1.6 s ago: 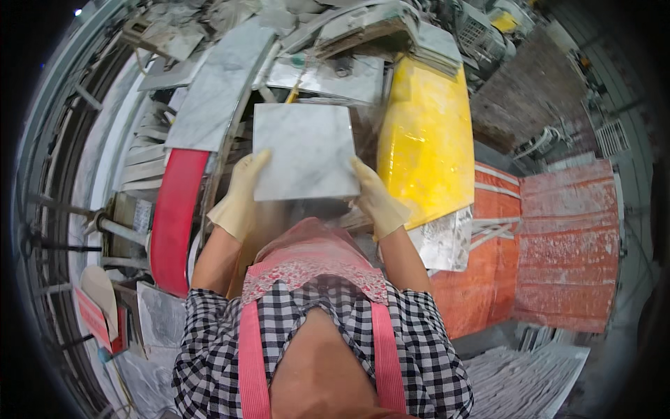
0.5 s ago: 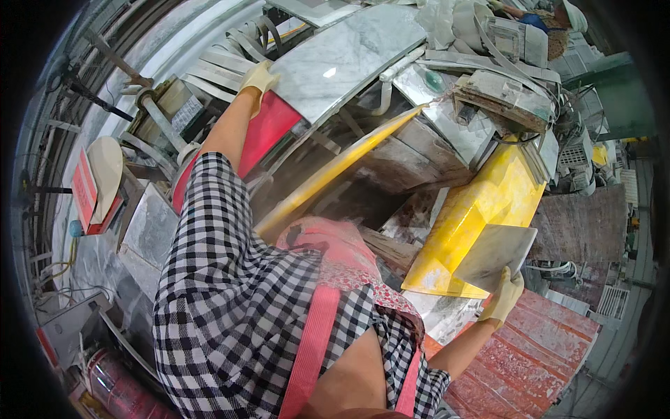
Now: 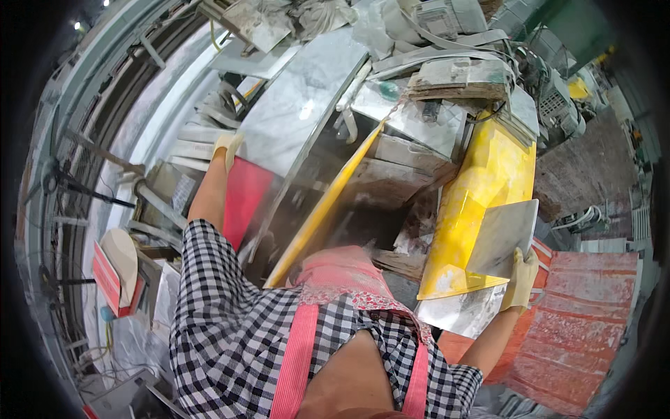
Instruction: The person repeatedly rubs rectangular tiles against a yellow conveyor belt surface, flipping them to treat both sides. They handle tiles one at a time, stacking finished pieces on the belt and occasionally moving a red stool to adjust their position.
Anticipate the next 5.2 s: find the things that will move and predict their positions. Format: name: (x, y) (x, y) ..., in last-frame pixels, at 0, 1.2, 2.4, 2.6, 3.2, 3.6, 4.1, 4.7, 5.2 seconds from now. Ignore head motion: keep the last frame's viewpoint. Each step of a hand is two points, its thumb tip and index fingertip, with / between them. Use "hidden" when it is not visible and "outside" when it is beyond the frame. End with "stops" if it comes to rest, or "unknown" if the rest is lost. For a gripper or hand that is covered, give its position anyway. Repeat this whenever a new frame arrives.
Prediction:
square grey marble tile: (504, 240) (504, 229) (448, 214) (445, 217) (441, 223) (444, 216) (436, 215) stops
square grey marble tile: (272, 139) (283, 101) (454, 219) (450, 219) (440, 199) (440, 208) (438, 211) stops
left hand: (244, 132)/(239, 138) (258, 109)/(268, 107) (432, 212)/(411, 205) (426, 213)/(410, 206) (416, 210)/(408, 209) (413, 216)/(415, 198) (410, 221)/(413, 211) (407, 205)/(408, 203) (411, 206)/(412, 205)
right hand: (516, 248)/(520, 243) (519, 238)/(518, 234) (471, 240)/(464, 241) (469, 237)/(474, 250) (466, 225)/(471, 225) (460, 227)/(469, 229) (456, 234)/(469, 232) (451, 238)/(465, 235) (450, 233)/(466, 230)

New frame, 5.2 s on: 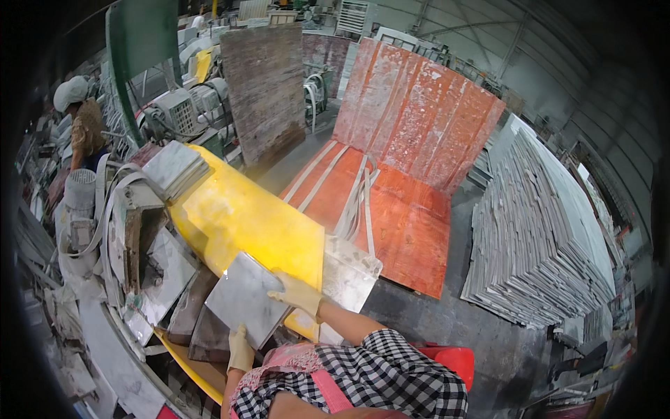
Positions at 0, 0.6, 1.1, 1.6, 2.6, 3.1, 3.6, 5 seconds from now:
square grey marble tile: (249, 303) (249, 303) (248, 302) (249, 303) (248, 302) (259, 298) (262, 294) (264, 294)
square grey marble tile: (247, 300) (247, 299) (247, 299) (247, 300) (246, 300) (257, 296) (259, 292) (261, 292)
left hand: (242, 322)/(243, 317) (241, 323)/(241, 317) (241, 324)/(242, 318) (238, 324)/(240, 319) (233, 323)/(236, 321) (251, 320)/(255, 314) (256, 317)/(257, 311) (256, 316)/(263, 314)
right hand: (271, 294)/(273, 272) (270, 293)/(274, 273) (270, 293)/(274, 273) (269, 295)/(272, 275) (267, 292)/(275, 278) (280, 289)/(280, 269) (281, 284)/(283, 267) (285, 286)/(286, 267)

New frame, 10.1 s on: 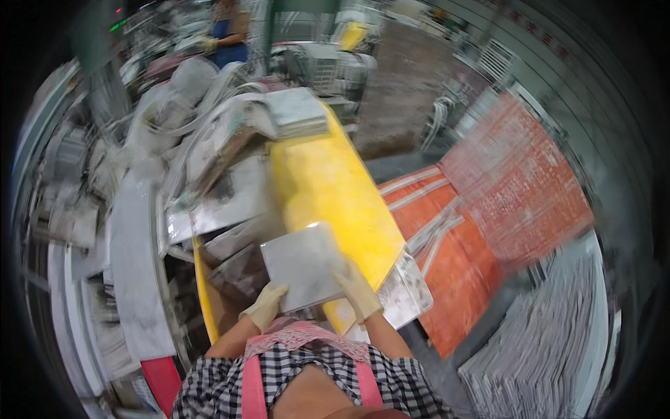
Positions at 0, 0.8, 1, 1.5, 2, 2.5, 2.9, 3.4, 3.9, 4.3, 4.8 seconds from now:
square grey marble tile: (305, 269) (309, 268) (309, 269) (309, 270) (309, 269) (310, 269) (311, 267) (306, 265) (327, 230) (336, 149) (301, 102)
square grey marble tile: (304, 266) (308, 265) (307, 266) (308, 267) (307, 266) (309, 266) (309, 264) (304, 263) (327, 228) (335, 146) (300, 99)
left hand: (290, 286)/(297, 278) (293, 286)/(299, 276) (293, 285)/(299, 277) (293, 286)/(299, 277) (293, 286)/(299, 276) (295, 287)/(300, 278) (294, 284)/(299, 279) (290, 280)/(292, 275) (308, 240)/(309, 228) (321, 147)/(323, 145) (291, 96)/(287, 100)
right hand: (335, 273)/(341, 258) (338, 271)/(345, 253) (339, 271)/(345, 254) (338, 272)/(344, 255) (339, 272)/(344, 255) (339, 274)/(345, 256) (339, 271)/(345, 256) (337, 268)/(339, 256) (362, 238)/(365, 231) (365, 226)/(371, 211) (354, 240)/(360, 224)

